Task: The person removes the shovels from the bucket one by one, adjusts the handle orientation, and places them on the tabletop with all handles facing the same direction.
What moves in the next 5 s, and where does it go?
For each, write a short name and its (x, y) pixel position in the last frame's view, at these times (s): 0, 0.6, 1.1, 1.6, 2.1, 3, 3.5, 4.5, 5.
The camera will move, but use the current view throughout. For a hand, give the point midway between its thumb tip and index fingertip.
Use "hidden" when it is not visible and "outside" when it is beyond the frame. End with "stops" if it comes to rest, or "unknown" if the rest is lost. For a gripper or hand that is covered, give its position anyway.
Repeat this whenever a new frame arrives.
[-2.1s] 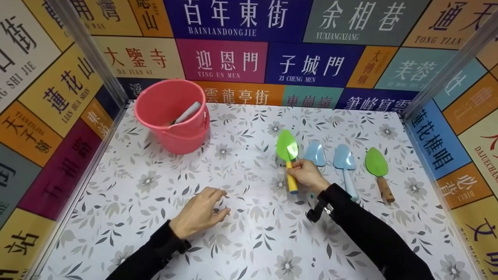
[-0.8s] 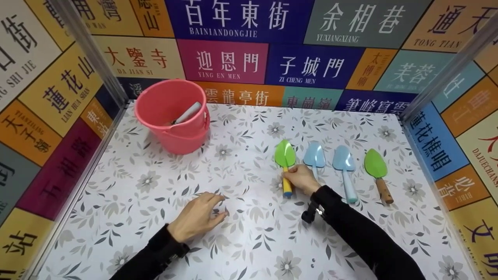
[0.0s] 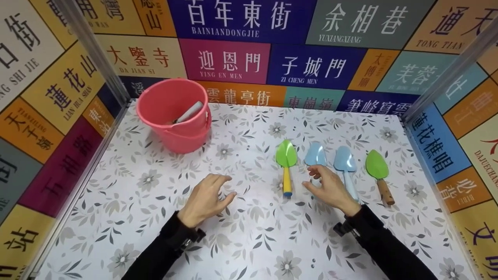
left hand: (238, 183) (223, 156) (192, 98) (190, 107) (187, 119) (178, 114) (178, 112) (172, 106) (167, 117)
right hand: (311, 172) (326, 184) (328, 184) (328, 188) (326, 192) stops

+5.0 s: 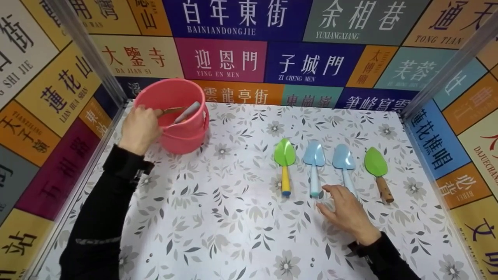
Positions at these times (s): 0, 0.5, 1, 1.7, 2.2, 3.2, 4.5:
pale green shovel with wooden handle: (163, 112) (155, 129) (166, 166) (183, 175) (218, 175) (267, 188) (266, 186)
left hand: (164, 118) (149, 139) (160, 175) (179, 183) (219, 184) (264, 198) (266, 189)
right hand: (326, 193) (326, 192) (325, 193) (326, 188) (318, 174) (288, 160) (291, 160)

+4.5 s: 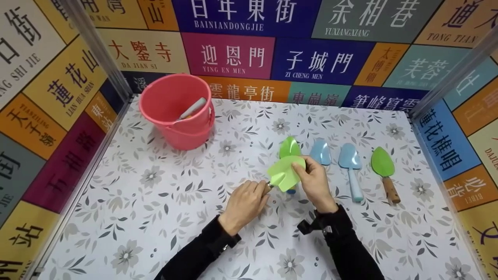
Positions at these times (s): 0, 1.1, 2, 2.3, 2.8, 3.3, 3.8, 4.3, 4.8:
pale green shovel with wooden handle: (272, 184) (260, 162) (252, 157) stops
left hand: (271, 187) (263, 168) (257, 165) (259, 166) (260, 163) (260, 162) (238, 159) (203, 116) (187, 95)
right hand: (297, 158) (324, 180) (349, 199) stops

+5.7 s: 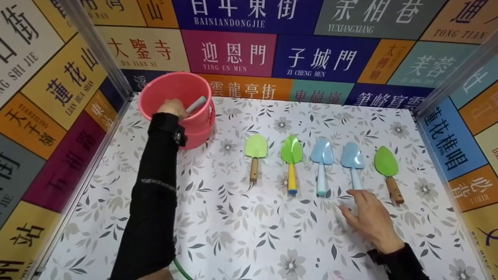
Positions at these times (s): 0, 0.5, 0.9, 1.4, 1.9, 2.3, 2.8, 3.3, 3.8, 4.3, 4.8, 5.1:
yellow shovel with wooden handle: hidden (190, 117) (190, 117) (189, 116) (187, 117) (182, 115) (177, 106) (166, 104) (162, 106) (190, 114) (253, 153) (267, 162)
left hand: (192, 115) (190, 116) (186, 118) (184, 109) (184, 99) (182, 98) (175, 93) (157, 101) (149, 111) (182, 122) (243, 158) (257, 167)
right hand: (349, 196) (351, 197) (350, 197) (351, 197) (351, 196) (350, 196) (352, 196) (353, 195) (351, 193) (348, 176) (320, 154) (312, 143)

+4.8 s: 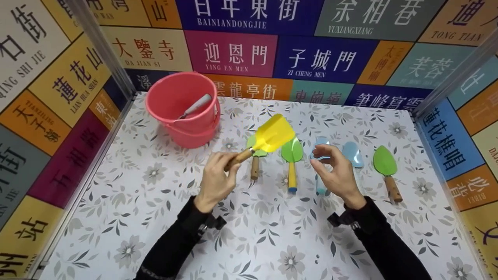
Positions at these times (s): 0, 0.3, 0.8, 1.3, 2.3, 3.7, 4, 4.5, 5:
yellow shovel with wooden handle: (254, 150) (268, 159) (277, 164) (277, 165) (271, 165) (225, 160) stops
left hand: (244, 155) (258, 164) (266, 169) (275, 169) (269, 169) (232, 168) (231, 170) (233, 170) (234, 168)
right hand: (320, 151) (312, 141) (310, 141) (306, 140) (306, 145) (359, 196) stops

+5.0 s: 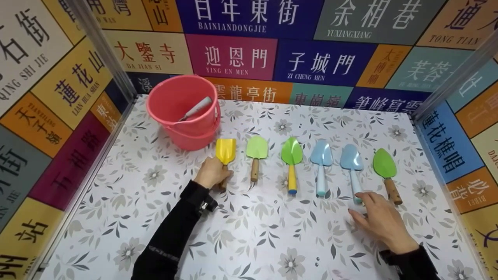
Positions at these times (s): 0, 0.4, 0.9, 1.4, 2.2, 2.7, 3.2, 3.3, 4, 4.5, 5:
light blue shovel with teal-tipped handle: (188, 114) (188, 114) (188, 114) (188, 114) (188, 114) (209, 97) (210, 101) (210, 102) (203, 102) (185, 102) (179, 102)
left hand: (234, 170) (229, 161) (209, 118) (199, 86) (209, 95) (211, 101) (214, 104) (214, 105) (206, 101) (188, 92) (177, 89)

